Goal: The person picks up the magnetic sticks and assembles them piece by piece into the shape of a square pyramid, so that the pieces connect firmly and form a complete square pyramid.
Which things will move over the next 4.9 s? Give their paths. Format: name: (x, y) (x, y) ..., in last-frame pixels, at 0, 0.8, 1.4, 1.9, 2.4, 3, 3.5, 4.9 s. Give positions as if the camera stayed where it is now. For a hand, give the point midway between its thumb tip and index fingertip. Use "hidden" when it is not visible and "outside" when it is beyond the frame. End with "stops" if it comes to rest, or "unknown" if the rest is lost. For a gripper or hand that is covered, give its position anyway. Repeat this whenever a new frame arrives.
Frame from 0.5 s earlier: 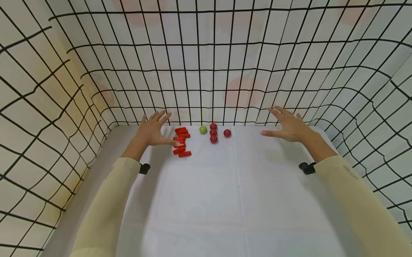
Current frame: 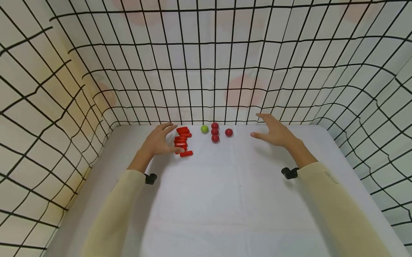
red magnetic ball: (229, 132) (228, 133) (233, 145) (234, 155) (230, 162) stops
red magnetic stick: (186, 153) (187, 154) (196, 156) (209, 160) (219, 163) stops
left hand: (183, 137) (192, 155) (200, 158) (212, 161) (220, 164) (221, 164) (214, 158) (217, 142)
right hand: (256, 124) (231, 134) (234, 146) (235, 156) (231, 162) stops

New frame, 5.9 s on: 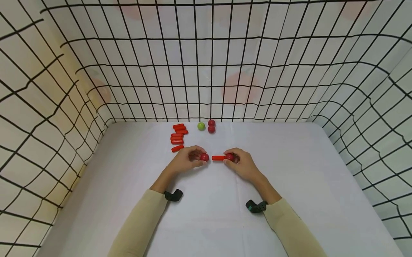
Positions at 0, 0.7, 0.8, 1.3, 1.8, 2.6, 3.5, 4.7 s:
red magnetic ball: (230, 157) (228, 157) (229, 157) (233, 159) (242, 162) (237, 176) (229, 176) (227, 175)
red magnetic ball: (205, 157) (206, 158) (206, 158) (211, 158) (221, 158) (230, 156) (226, 155) (226, 154)
red magnetic stick: (218, 158) (217, 158) (217, 158) (221, 159) (231, 162) (233, 166) (228, 166) (227, 165)
red magnetic stick: (178, 148) (178, 148) (178, 148) (178, 148) (177, 148) (179, 150) (208, 154) (216, 155)
left hand: (209, 158) (210, 158) (210, 159) (202, 155) (182, 151) (181, 150) (209, 154) (216, 155)

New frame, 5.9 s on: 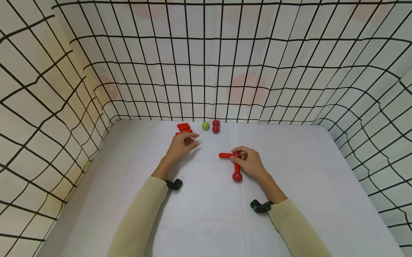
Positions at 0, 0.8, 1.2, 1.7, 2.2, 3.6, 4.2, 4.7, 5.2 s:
red magnetic ball: (238, 177) (238, 177) (238, 177) (237, 176) (235, 177) (221, 176) (216, 173) stops
red magnetic ball: (236, 155) (237, 155) (237, 155) (238, 154) (235, 154) (243, 170) (240, 173) stops
red magnetic ball: (216, 129) (217, 131) (215, 137) (211, 149) (212, 153) (233, 151) (237, 153) stops
red magnetic stick: (237, 167) (238, 167) (238, 167) (237, 166) (235, 167) (232, 173) (228, 173) stops
red magnetic stick: (225, 155) (226, 156) (226, 156) (226, 154) (224, 155) (237, 159) stops
red magnetic stick: (182, 141) (182, 141) (182, 141) (182, 141) (182, 141) hidden (182, 142) (183, 144) (206, 148)
left hand: (202, 140) (221, 133) (219, 137) (215, 149) (216, 154) (198, 145) (185, 144) (187, 144) (207, 149)

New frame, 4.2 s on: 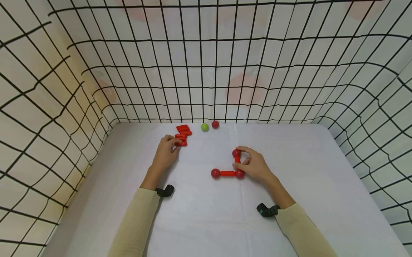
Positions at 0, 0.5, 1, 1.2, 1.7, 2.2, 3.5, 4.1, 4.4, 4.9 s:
red magnetic ball: (215, 124) (215, 124) (215, 124) (215, 124) (215, 124) (215, 124) (215, 124) (216, 128) (216, 132) (215, 139)
red magnetic stick: (181, 143) (182, 145) (204, 149) (211, 151) (222, 152) stops
left hand: (184, 145) (186, 146) (206, 150) (213, 151) (223, 152) (224, 152) (222, 128) (223, 129) (222, 132) (220, 139)

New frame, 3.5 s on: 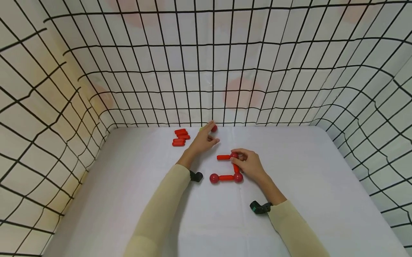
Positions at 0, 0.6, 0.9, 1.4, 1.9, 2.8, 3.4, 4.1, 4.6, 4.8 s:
red magnetic ball: (214, 128) (214, 132) (214, 135) (213, 142) (209, 153) (211, 156) stops
left hand: (220, 131) (221, 133) (220, 136) (218, 142) (213, 153) (215, 156) (206, 152) (184, 144) (184, 147) (186, 150)

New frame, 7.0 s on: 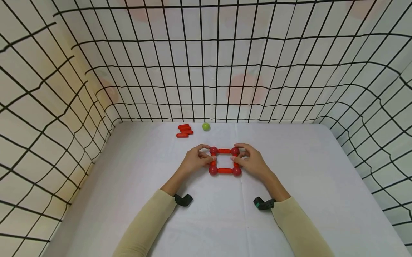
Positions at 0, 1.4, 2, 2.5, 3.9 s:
red magnetic ball: (237, 171) (232, 167) (232, 167) (232, 167) (234, 160)
red magnetic ball: (235, 151) (230, 149) (230, 149) (231, 148) (223, 145)
red magnetic ball: (214, 151) (209, 149) (209, 149) (209, 149) (204, 154)
red magnetic stick: (236, 162) (231, 158) (231, 158) (231, 158) (228, 153)
red magnetic stick: (224, 151) (220, 149) (220, 149) (220, 148) (214, 149)
red magnetic stick: (182, 136) (182, 136) (183, 141) (192, 143) (215, 163)
left hand: (216, 153) (185, 136) (187, 141) (195, 143) (207, 154)
right hand: (235, 152) (230, 159) (231, 159) (230, 159) (234, 158)

